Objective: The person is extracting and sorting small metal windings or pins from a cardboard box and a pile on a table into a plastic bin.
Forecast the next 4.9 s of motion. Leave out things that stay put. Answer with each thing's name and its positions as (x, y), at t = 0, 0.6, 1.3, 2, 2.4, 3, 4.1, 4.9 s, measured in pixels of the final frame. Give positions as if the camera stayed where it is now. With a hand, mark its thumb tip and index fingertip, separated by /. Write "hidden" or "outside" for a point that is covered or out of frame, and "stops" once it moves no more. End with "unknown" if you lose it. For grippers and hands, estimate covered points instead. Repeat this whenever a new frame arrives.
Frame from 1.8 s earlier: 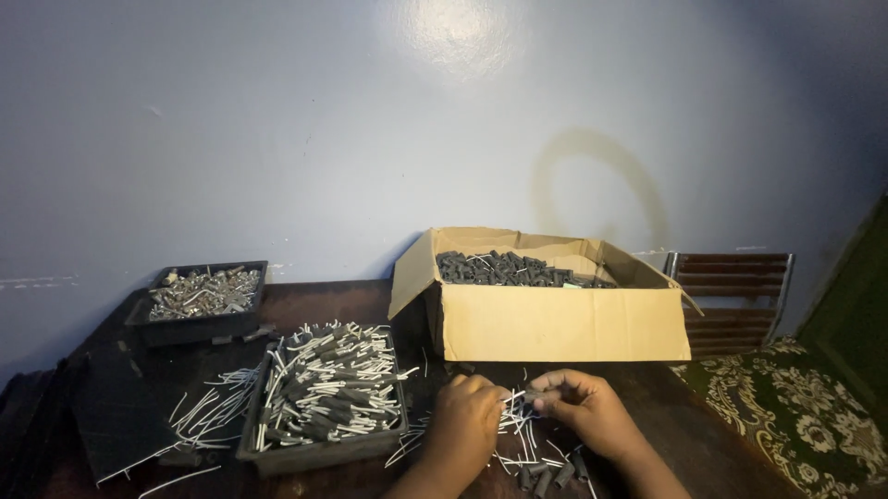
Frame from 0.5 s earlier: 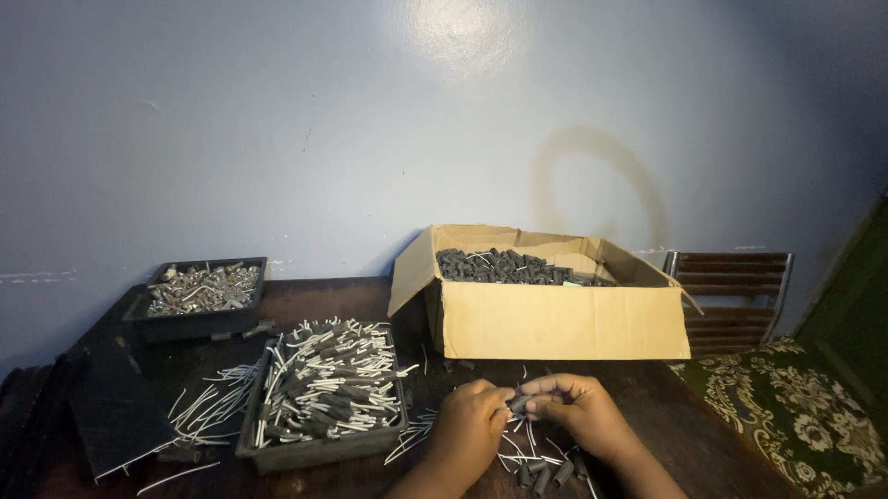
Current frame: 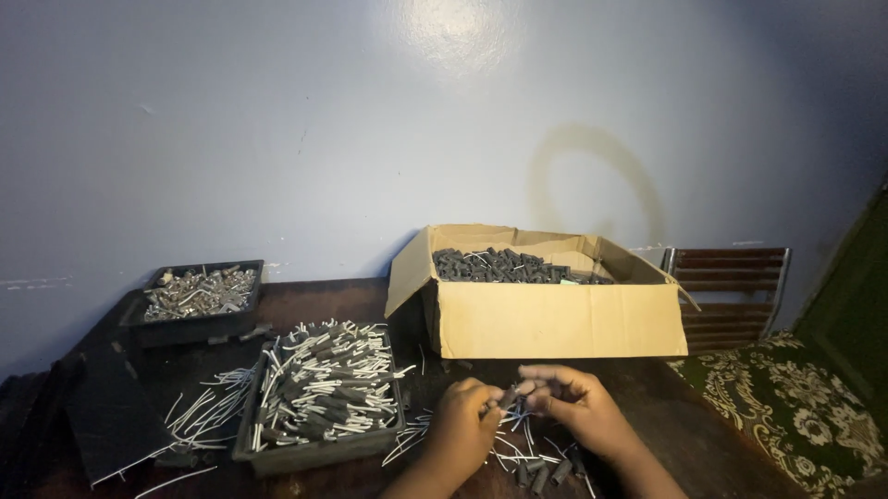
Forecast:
black tube sleeve: (509, 396) (491, 392) (498, 397) (500, 396) (502, 394) (494, 375) stops
small bunch of white wires: (495, 403) (476, 396) (484, 402) (485, 402) (486, 400) (482, 385) stops
left hand: (499, 409)/(501, 397) (487, 404)/(486, 390) (482, 410)/(489, 400) (486, 408)/(492, 401) (492, 404)/(494, 398) (484, 388)/(483, 382) stops
right hand: (532, 401)/(520, 372) (532, 424)/(531, 416) (531, 394)/(522, 383) (531, 378)/(533, 364) (514, 391)/(518, 390) (527, 432)/(520, 423) (526, 413)/(513, 402) (532, 386)/(526, 379)

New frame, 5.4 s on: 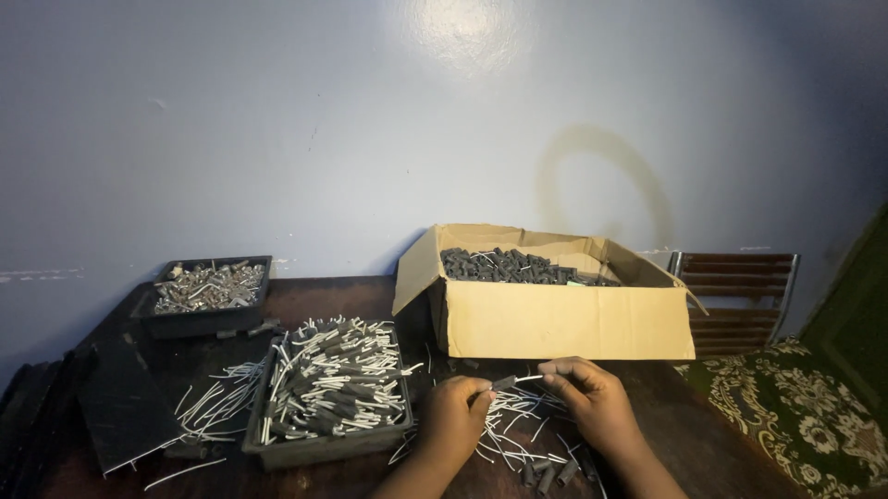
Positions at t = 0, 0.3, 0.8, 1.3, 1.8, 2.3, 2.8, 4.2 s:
black tube sleeve: (504, 383) (505, 388) (509, 389) (519, 392) (416, 311) (325, 341) hidden hidden
small bunch of white wires: (491, 390) (493, 394) (494, 391) (505, 393) (402, 315) (310, 346) hidden hidden
single white wire: (530, 377) (529, 384) (525, 389) (530, 392) (431, 308) hidden hidden hidden
small bunch of white wires: hidden hidden hidden hidden hidden hidden (241, 369) (243, 343)
left hand: (492, 394)/(491, 387) (493, 398)/(494, 391) (502, 401)/(496, 385) (506, 397)/(505, 387) (406, 324)/(404, 310) (325, 355)/(324, 333) (224, 383)/(240, 365) (241, 351)/(248, 356)
right hand: (546, 381)/(541, 371) (545, 384)/(543, 381) (532, 395)/(528, 386) (536, 392)/(527, 385) (540, 388)/(533, 382) (538, 393)/(533, 388) (538, 393)/(532, 388) (529, 429)/(526, 425)

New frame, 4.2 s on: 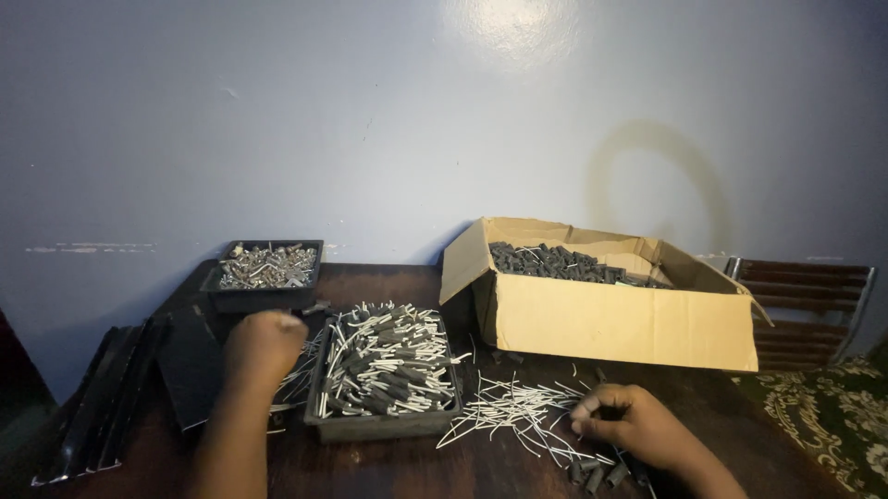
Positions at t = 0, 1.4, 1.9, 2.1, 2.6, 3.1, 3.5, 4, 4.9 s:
small bunch of white wires: (300, 323) (535, 388) (532, 390) (534, 388) (564, 367) (568, 373) (555, 381) (553, 385) (543, 364)
left hand: (298, 330)/(304, 335) (531, 396)/(528, 375) (529, 390)/(523, 369) (532, 385)/(529, 372) (531, 391)/(538, 375) (556, 410)/(555, 414) (547, 399)/(542, 369) (555, 390)/(554, 389) (512, 391)/(507, 356)
right hand: (574, 428)/(572, 424) (543, 395)/(532, 384) (540, 400)/(545, 385) (536, 399)/(559, 401) (567, 384)/(572, 376) (572, 388)/(578, 378) (562, 397)/(563, 389) (558, 395)/(559, 392) (553, 370)/(548, 365)

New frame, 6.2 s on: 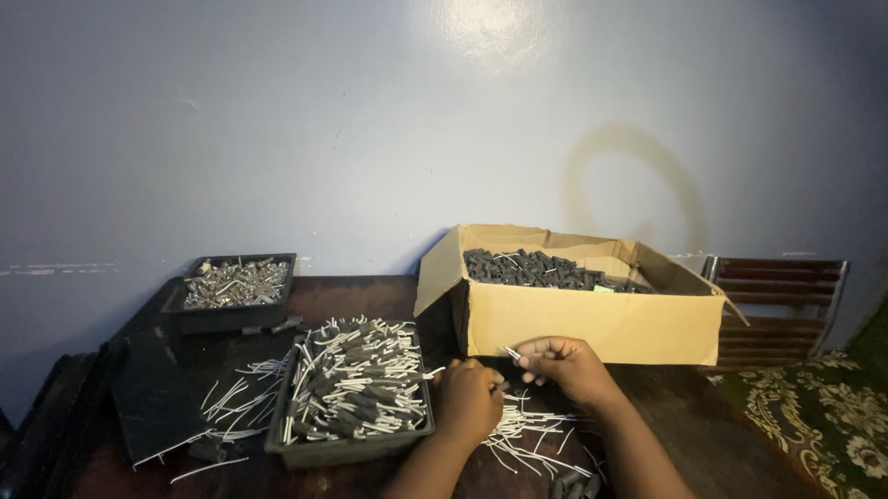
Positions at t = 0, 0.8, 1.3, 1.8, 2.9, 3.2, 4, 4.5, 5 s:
black tube sleeve: (494, 385) (488, 362) (489, 362) (490, 363) (501, 360) (501, 359) (504, 355) (509, 362) (515, 353)
left hand: (498, 391)/(503, 384) (487, 365)/(493, 355) (484, 365)/(491, 356) (484, 367)/(488, 356) (500, 372)/(500, 358) (497, 369)/(499, 358) (500, 367)/(498, 357) (506, 372)/(505, 359) (501, 356)/(503, 350)
right hand: (522, 363)/(516, 355) (516, 362)/(513, 358) (518, 359)/(514, 360) (514, 363)/(511, 357) (511, 360)/(508, 354) (518, 358)/(516, 328) (520, 339)/(521, 336) (513, 353)/(520, 353) (523, 350)/(515, 339)

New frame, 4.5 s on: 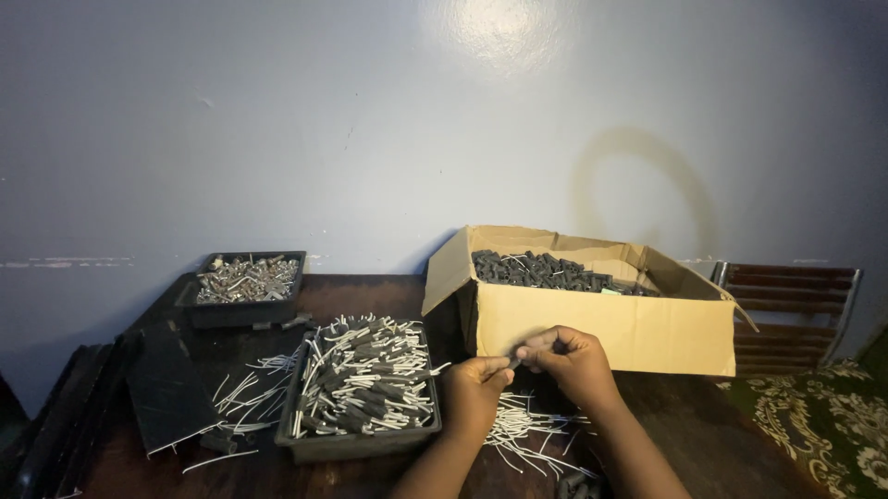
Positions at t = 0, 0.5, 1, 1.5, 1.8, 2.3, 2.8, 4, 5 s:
small bunch of white wires: (516, 360) (517, 353) (527, 348) (383, 329) (359, 338) (369, 347) hidden hidden hidden
black tube sleeve: (515, 362) (521, 353) (528, 348) (390, 329) (364, 340) (375, 346) hidden hidden hidden
left hand: (512, 372)/(510, 359) (507, 356)/(509, 351) (519, 353)/(516, 344) (390, 331)/(386, 329) (363, 348)/(363, 347) (374, 354)/(374, 339) (393, 343)/(382, 331) (492, 395)/(495, 406) (490, 412)/(497, 401)
right hand: (519, 353)/(526, 353) (528, 350)/(521, 340) (540, 349)/(530, 342) (547, 339)/(530, 336) (541, 357)/(520, 362) (555, 422)/(534, 409) (533, 412)/(524, 413) (520, 408)/(511, 411) (515, 410)/(521, 399)

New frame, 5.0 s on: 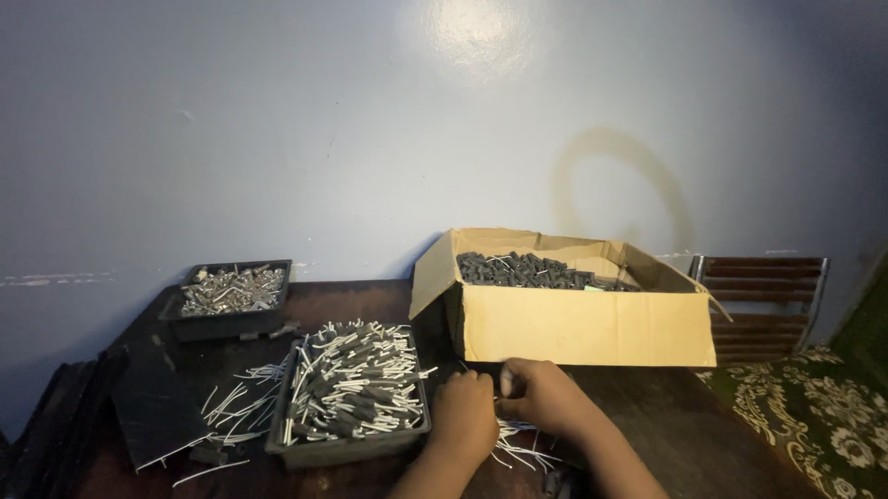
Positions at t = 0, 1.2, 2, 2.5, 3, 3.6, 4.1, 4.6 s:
small bunch of white wires: (497, 396) (495, 390) (493, 362) (489, 365) (480, 355) (507, 356) (486, 348) (491, 355)
left hand: (481, 412)/(487, 401) (484, 397)/(487, 391) (489, 368)/(497, 359) (484, 358)/(486, 355) (474, 358)/(485, 355) (502, 368)/(510, 359) (482, 355)/(489, 345) (484, 363)/(486, 356)
right hand: (505, 408)/(510, 398) (504, 413)/(505, 404) (501, 370)/(504, 369) (495, 385)/(498, 378) (519, 379)/(512, 374) (442, 393)/(426, 388) (458, 410)/(447, 402) (510, 356)/(508, 356)

